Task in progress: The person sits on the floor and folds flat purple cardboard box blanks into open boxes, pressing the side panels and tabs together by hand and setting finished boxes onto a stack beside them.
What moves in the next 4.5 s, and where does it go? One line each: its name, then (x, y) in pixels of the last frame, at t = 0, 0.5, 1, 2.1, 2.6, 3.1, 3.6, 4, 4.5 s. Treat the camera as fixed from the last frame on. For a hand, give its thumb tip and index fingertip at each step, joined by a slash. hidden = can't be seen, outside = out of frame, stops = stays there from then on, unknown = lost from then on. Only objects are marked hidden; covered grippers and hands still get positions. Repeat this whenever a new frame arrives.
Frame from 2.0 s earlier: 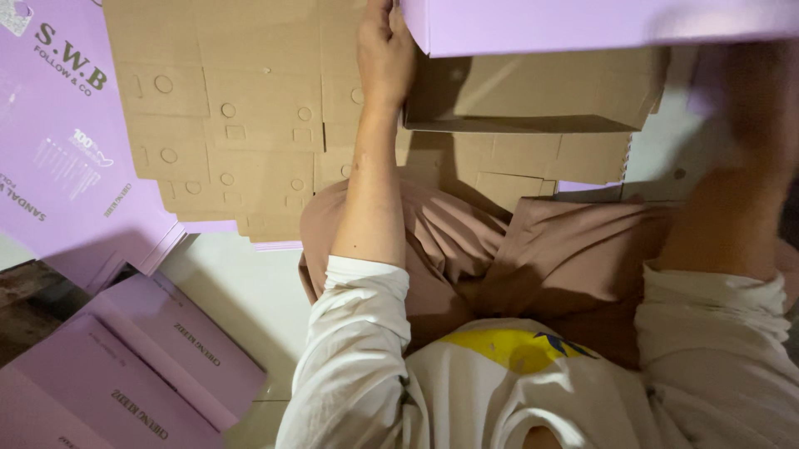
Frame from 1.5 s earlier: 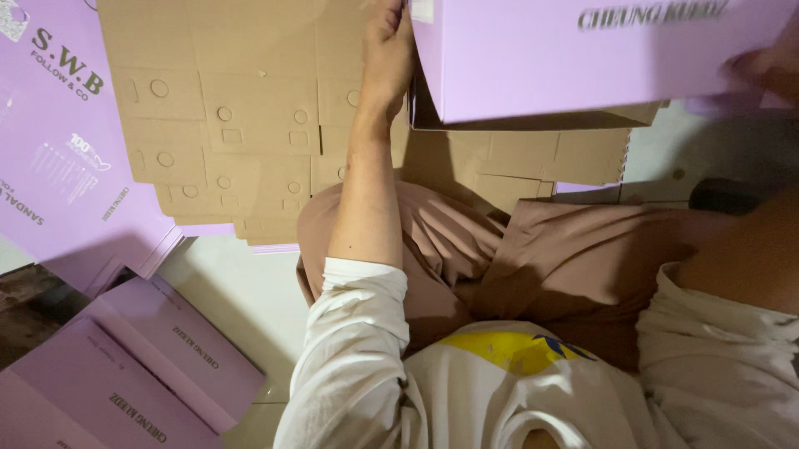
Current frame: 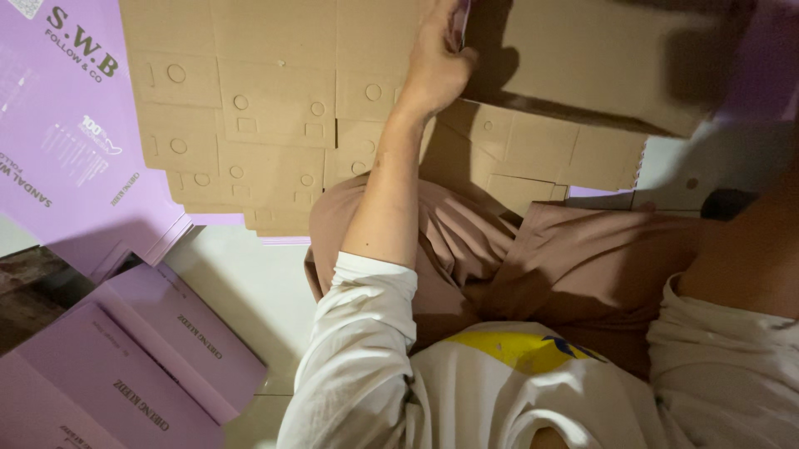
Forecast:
purple cardboard shoe box: (593, 52) (602, 69) (615, 54) (581, 51) (584, 38) (493, 18) (474, 20) (483, 22) (406, 32)
left hand: (470, 56)/outside (490, 64)/outside (494, 32)/outside (499, 50)/(484, 23) (491, 49)/outside (482, 34)/outside (488, 45)/(467, 45) (489, 35)/(524, 33) (502, 42)/outside

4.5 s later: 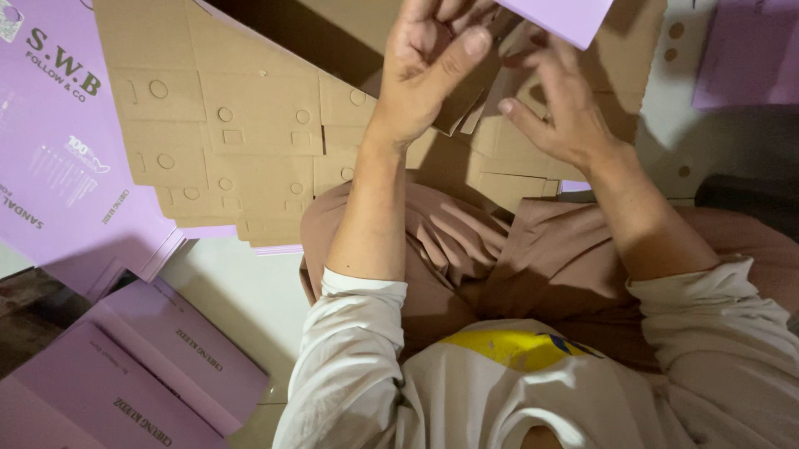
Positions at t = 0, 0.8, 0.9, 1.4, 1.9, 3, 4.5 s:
purple cardboard shoe box: (387, 35) (408, 51) (407, 58) (407, 63) (422, 66) (419, 72) (426, 71)
left hand: (483, 40)/outside (542, 73)/(542, 34) (513, 71)/(513, 48) (507, 94)/(506, 34) (513, 91)/(512, 79) (501, 78)/(508, 78) (518, 103)/(511, 84)
right hand: (507, 105)/(525, 66) (542, 79)/(540, 55) (533, 80)/(538, 57) (516, 102)/(521, 84) (532, 81)/(537, 67) (531, 90)/(522, 96) (551, 59)/(565, 43)

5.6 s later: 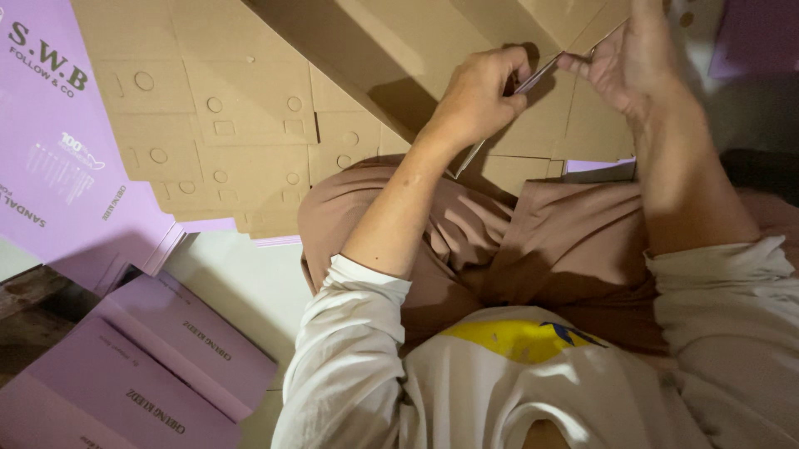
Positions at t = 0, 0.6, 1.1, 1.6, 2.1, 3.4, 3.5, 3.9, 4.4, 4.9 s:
purple cardboard shoe box: (431, 50) (434, 46) (419, 40) (414, 41) (413, 44) (414, 51) (414, 50) (412, 51) stops
left hand: (519, 99)/(517, 81) (518, 97)/(518, 77) (516, 62)/(511, 50) (523, 40)/(510, 48) (503, 39)/(492, 51) (498, 56)/(493, 66) (496, 57)/(491, 65) (490, 60)/(489, 68) (498, 72)/(508, 67) (498, 74)/(512, 61)
right hand: outside outside/(563, 30) (525, 48)/(522, 51) (525, 61)/(524, 61) (532, 74)/(526, 81) (511, 83)/(511, 87) (513, 82)/(513, 89) (517, 75)/(518, 82) (512, 86)/(515, 82) (517, 77)/(519, 75)

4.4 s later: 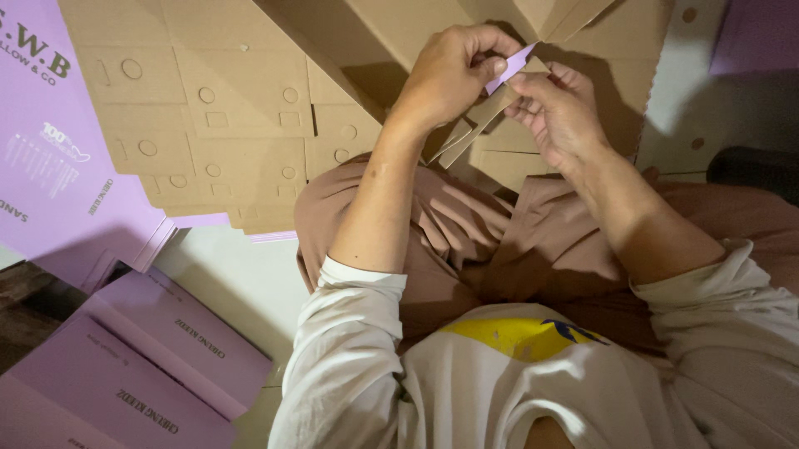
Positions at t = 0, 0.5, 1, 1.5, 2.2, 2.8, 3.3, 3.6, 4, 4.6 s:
purple cardboard shoe box: (412, 40) (409, 40) (410, 40) (416, 42) (416, 45) (407, 45) (423, 41) (431, 44) (439, 37) (485, 8)
left hand: (503, 64)/(514, 59) (503, 67)/(517, 54) (511, 72)/(505, 58) (492, 71)/(496, 56) (503, 69)/(502, 63) (499, 63)/(500, 57) (505, 65)/(503, 61) (492, 82)/(499, 69) (480, 84)/(492, 62) (491, 70)/(502, 59)
right hand: (516, 79)/(519, 76) (522, 70)/(524, 67) (527, 64)/(524, 65) (525, 72)/(517, 76) (519, 63)/(509, 68) (513, 67)/(506, 57) (523, 58)/(513, 70) (527, 52)/(514, 73) (562, 46)/(563, 5) (577, 79)/outside

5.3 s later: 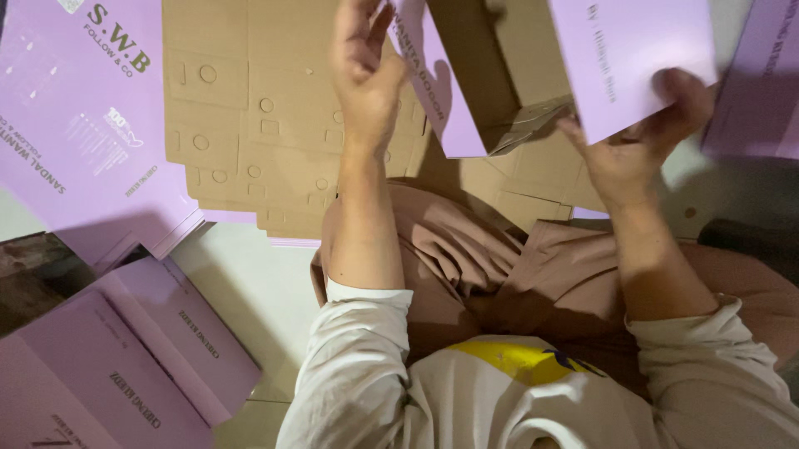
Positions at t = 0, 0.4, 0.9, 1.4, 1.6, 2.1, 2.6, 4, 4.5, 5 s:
purple cardboard shoe box: (531, 69) (563, 66) (547, 66) (551, 58) (551, 59) (557, 58) (558, 56) (557, 48) stops
left hand: (417, 70)/(403, 5) (515, 154)/(528, 29) (537, 127)/(487, 10) (496, 110)/(493, 44) (480, 93)/(490, 33) (535, 56)/outside (542, 60)/outside (543, 58)/outside (542, 58)/outside (538, 57)/outside
right hand: (561, 128)/(674, 87) (592, 109)/(716, 62) (551, 119)/(595, 86) (530, 124)/(548, 88) (538, 119)/(580, 67) (540, 115)/(578, 64) (535, 115)/(573, 64) (532, 115)/(565, 61) stops

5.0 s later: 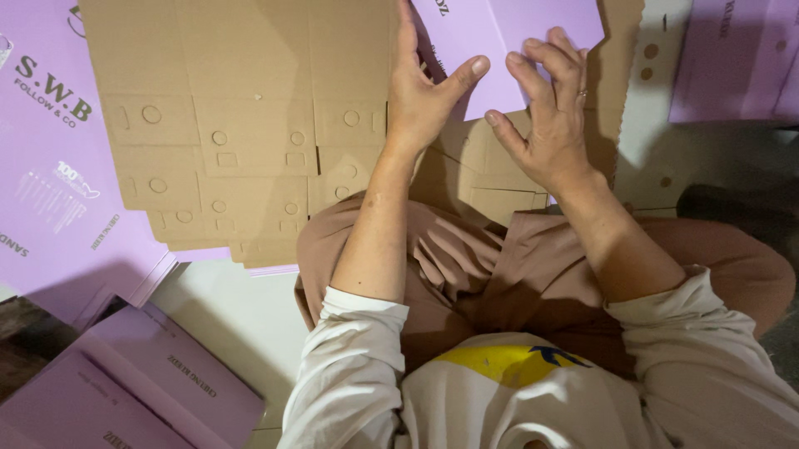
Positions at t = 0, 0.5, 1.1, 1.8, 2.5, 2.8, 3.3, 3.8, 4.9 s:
purple cardboard shoe box: (502, 47) (502, 50) (503, 42) (526, 27) (582, 19) (578, 32) (555, 63) (572, 83) (621, 125)
left hand: (485, 61)/outside (487, 61)/outside (471, 70)/(407, 7) (479, 55)/(423, 21) (450, 29)/(443, 14) (458, 34)/(461, 30) (486, 91)/outside (503, 156)/outside (498, 242)/(548, 79)
right hand: (487, 114)/(513, 60) (488, 117)/(512, 60) (479, 119)/(491, 73) (530, 102)/(535, 48) (525, 105)/(589, 14) (543, 100)/(589, 18) (567, 134)/(651, 6) (585, 120)/outside (665, 158)/(758, 29)

